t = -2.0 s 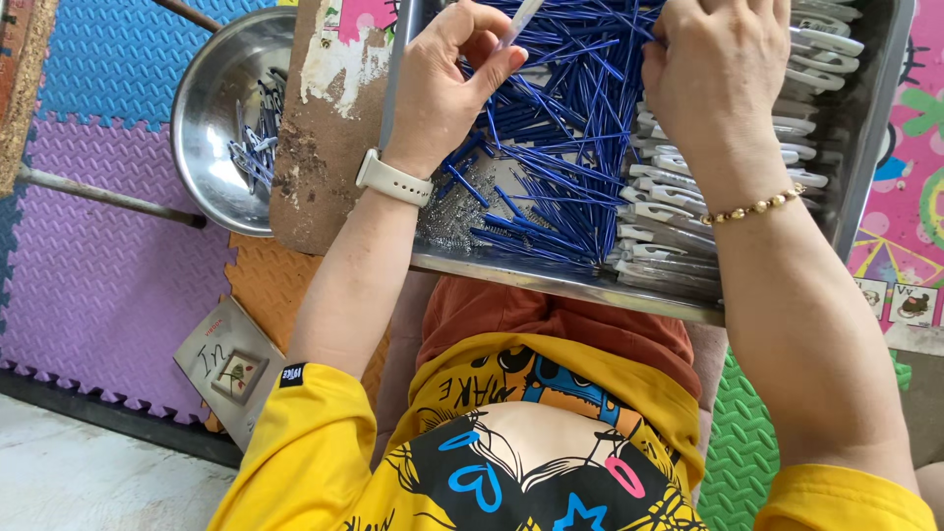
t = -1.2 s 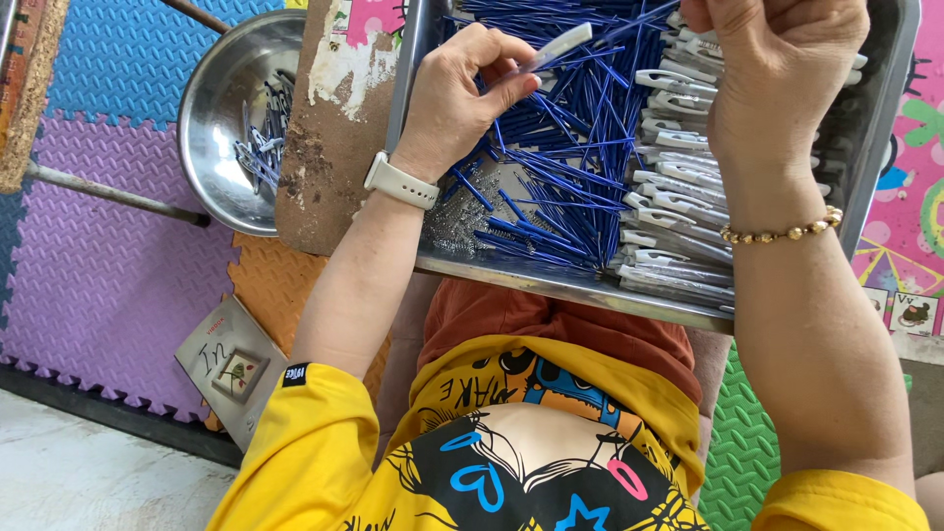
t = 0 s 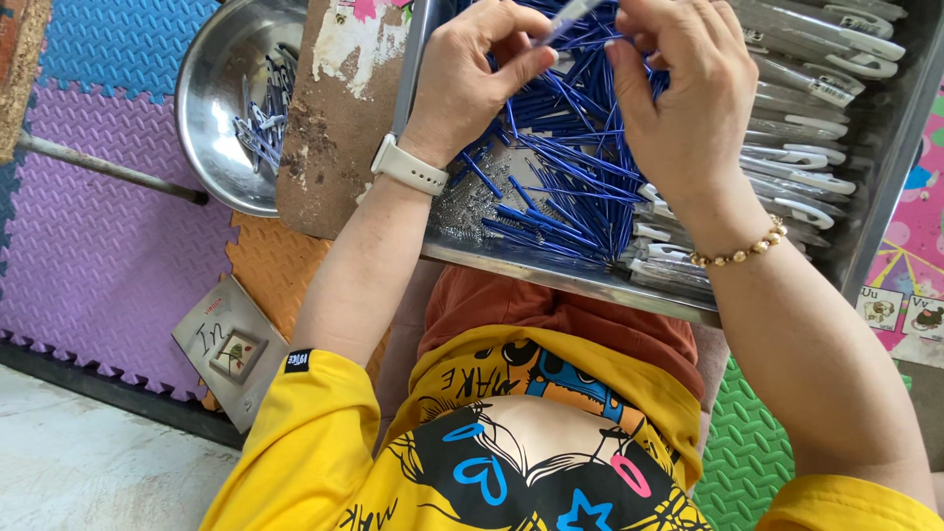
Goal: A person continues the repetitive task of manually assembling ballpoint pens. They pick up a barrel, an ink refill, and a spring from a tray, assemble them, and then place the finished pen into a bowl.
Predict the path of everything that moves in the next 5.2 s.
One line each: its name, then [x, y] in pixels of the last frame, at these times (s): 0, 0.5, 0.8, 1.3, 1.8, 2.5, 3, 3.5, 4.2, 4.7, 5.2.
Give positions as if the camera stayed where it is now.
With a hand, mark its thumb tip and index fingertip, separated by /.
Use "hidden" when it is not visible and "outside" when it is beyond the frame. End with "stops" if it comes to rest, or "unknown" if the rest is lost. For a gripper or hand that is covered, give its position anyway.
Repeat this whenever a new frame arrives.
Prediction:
clear pen barrel with white clip: [553, 28] [538, 11] [543, 18] [550, 36] [552, 42] [562, 48] [565, 56] [568, 51] [571, 50] [578, 74] outside
left hand: [557, 52]/[552, 33] [546, 38]/[536, 19] [552, 50]/[542, 34] [551, 57]/[553, 39] [552, 62]/[554, 42] [560, 67]/[563, 44] [561, 74]/[569, 44] [563, 75]/[568, 42] [566, 75]/[572, 41] [571, 84]/[584, 80] outside
right hand: [617, 38]/[619, 22] [562, 138]/[573, 122] [579, 104]/[583, 90] [653, 17]/[645, 7] [644, 25]/[639, 8] [642, 13]/[644, 19] [643, 13]/[645, 25] [641, 13]/[643, 27] [645, 4]/[645, 17] [639, 11]/[640, 21] outside

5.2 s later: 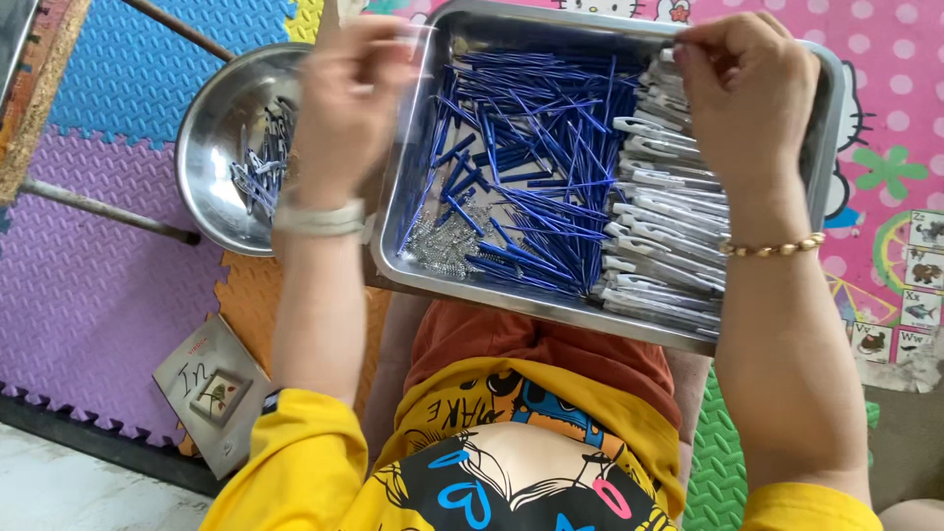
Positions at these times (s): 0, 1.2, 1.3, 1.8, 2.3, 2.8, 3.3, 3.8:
clear pen barrel with white clip: hidden [508, 46] [475, 37] [479, 64] [491, 61] [524, 101] [529, 105] [529, 113]
left hand: [411, 57]/[422, 48] [509, 64]/[517, 31] [482, 53]/[482, 10] [494, 64]/[483, 83] [504, 72]/[505, 43] [527, 102]/[543, 86] [528, 106]/[545, 94] [533, 111]/[547, 100]
right hand: [681, 53]/[678, 52] [564, 126]/[571, 124] [547, 163]/[551, 165] [484, 223]/[495, 202] [505, 209]/[511, 202] [595, 98]/[591, 89] [583, 99]/[581, 94] [588, 110]/[581, 104]

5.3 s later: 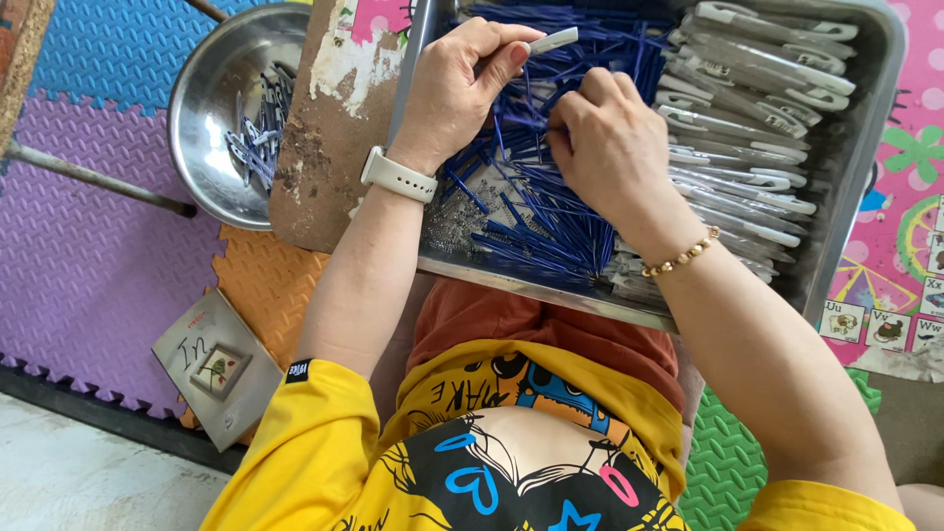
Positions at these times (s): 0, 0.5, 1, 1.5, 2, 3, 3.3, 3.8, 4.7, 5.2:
clear pen barrel with white clip: [528, 49] [529, 47] [539, 65] [541, 69] [541, 57] [543, 64] [546, 67] [547, 74] [546, 73] [578, 51]
short blue pen plunger: hidden hidden hidden hidden hidden hidden [615, 57] [630, 51] [604, 61] [637, 36]
left hand: [526, 47]/[543, 34] [528, 50]/[547, 37] [539, 66]/[555, 57] [541, 72]/[559, 59] [537, 63]/[554, 50] [541, 66]/[559, 56] [542, 72]/[561, 62] [544, 76]/[562, 64] [547, 74]/[565, 61] [547, 72]/[564, 42]
right hand: [548, 133]/[559, 121] [638, 28]/[654, 41] [672, 5]/[696, 2] [657, 18]/outside [585, 77]/[587, 18] [613, 58]/[605, 42] [618, 57]/[619, 44] [609, 54]/[638, 19] [622, 39]/[625, 53] [650, 21]/[654, 26]

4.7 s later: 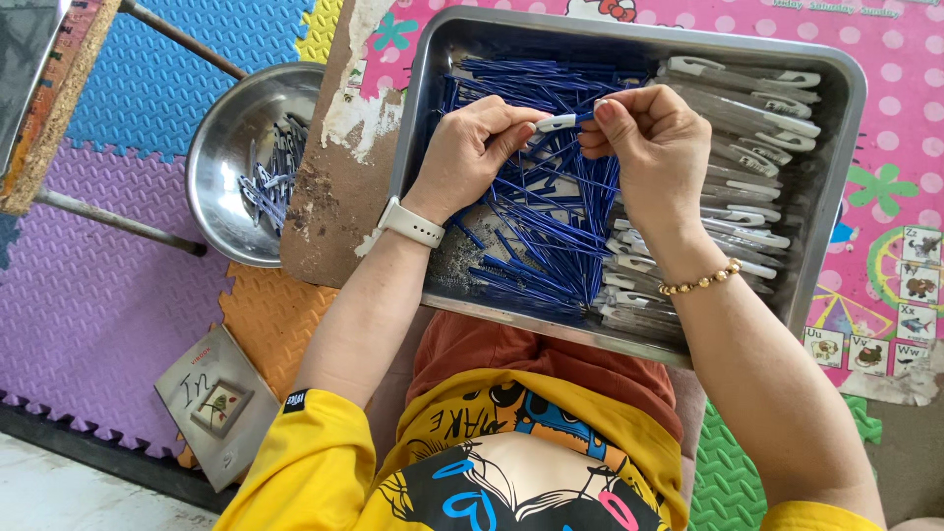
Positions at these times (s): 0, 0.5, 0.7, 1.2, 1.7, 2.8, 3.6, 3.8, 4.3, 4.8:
clear pen barrel with white clip: [534, 127] [561, 109] [563, 107] [565, 109] [564, 110] [564, 112] [537, 116] [475, 33] [230, 125] hidden
short blue pen plunger: [584, 117] [611, 97] [622, 88] [624, 88] [624, 89] [623, 92] hidden hidden hidden hidden
left hand: [534, 128]/[550, 116] [534, 127]/[548, 101] [533, 126]/[550, 103] [533, 130]/[551, 105] [534, 132]/[550, 107] [536, 133]/[551, 110] [534, 121]/[534, 121] [461, 60]/[471, 56] [229, 135]/[220, 113] [534, 96]/[539, 72]
right hand: [599, 99]/[602, 110] [621, 84]/[625, 89] [630, 80]/[633, 89] [629, 83]/[630, 81] [629, 85]/[629, 80] [627, 86]/[628, 85] [623, 102]/[613, 94] [707, 89]/[703, 80] [700, 119]/[707, 95] [709, 72]/[727, 68]

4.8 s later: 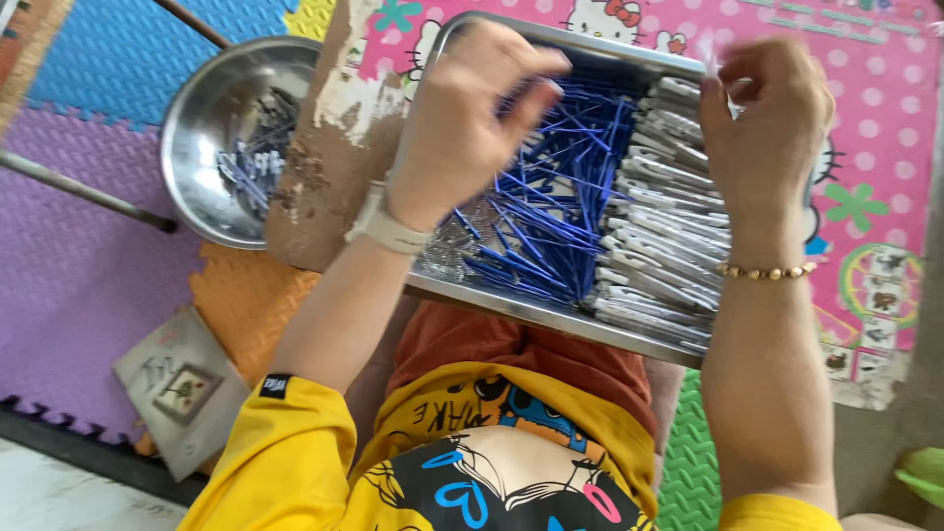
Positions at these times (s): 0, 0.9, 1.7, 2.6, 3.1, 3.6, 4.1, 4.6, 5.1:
clear pen barrel with white clip: [714, 66] [541, 96] [518, 60] [553, 112] [543, 91] [518, 88] [519, 89] [550, 103] [555, 115]
blue ink refill: hidden hidden hidden [668, 79] [753, 79] [733, 88] [715, 96] [698, 104] [680, 113]
left hand: [551, 87]/[557, 64] [557, 118]/[561, 103] [521, 88]/[535, 67] [544, 119]/[565, 92] [528, 101]/[552, 78] [516, 93]/[533, 71] [517, 93]/[515, 100] [532, 110]/[560, 89] [539, 120]/[564, 100]
right hand: [713, 80]/[731, 77] [607, 117]/[608, 123] [604, 130]/[610, 124] [784, 49]/[773, 50] [797, 48]/[798, 56] [509, 214]/[518, 207] [509, 212]/[520, 201] [652, 92]/[649, 90] [635, 95]/[634, 96]

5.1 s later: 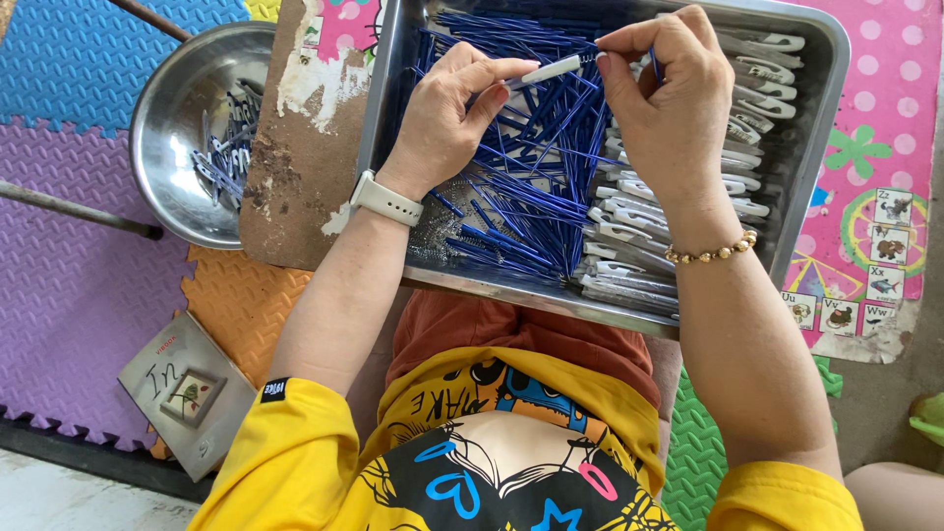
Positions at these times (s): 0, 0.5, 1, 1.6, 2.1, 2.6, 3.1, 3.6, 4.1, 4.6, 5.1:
clear pen barrel with white clip: [524, 80] [527, 83] [529, 84] [530, 88] [530, 89] [502, 47] [514, 68] [522, 81] [523, 80] [518, 86] [519, 88]
short blue pen plunger: hidden hidden hidden hidden hidden hidden [586, 41] [584, 63] [592, 52] [586, 59] [585, 57]
left hand: [507, 88]/[532, 63] [508, 93]/[535, 70] [512, 93]/[536, 70] [516, 99]/[537, 73] [518, 94]/[540, 68] [486, 59]/[507, 31] [498, 78]/[521, 49] [505, 90]/[531, 63] [506, 89]/[531, 62] [506, 95]/[531, 64] [506, 99]/[530, 67]
right hand: [606, 50]/[604, 51] [723, 11]/[668, 41] [773, 13]/[715, 4] [748, 13]/[688, 11] [561, 88]/[579, 0] [531, 126]/[532, 118] [609, 38]/[599, 38] [591, 52]/[585, 47] [624, 32]/[622, 35] [605, 40]/[607, 55] [601, 44]/[597, 47]

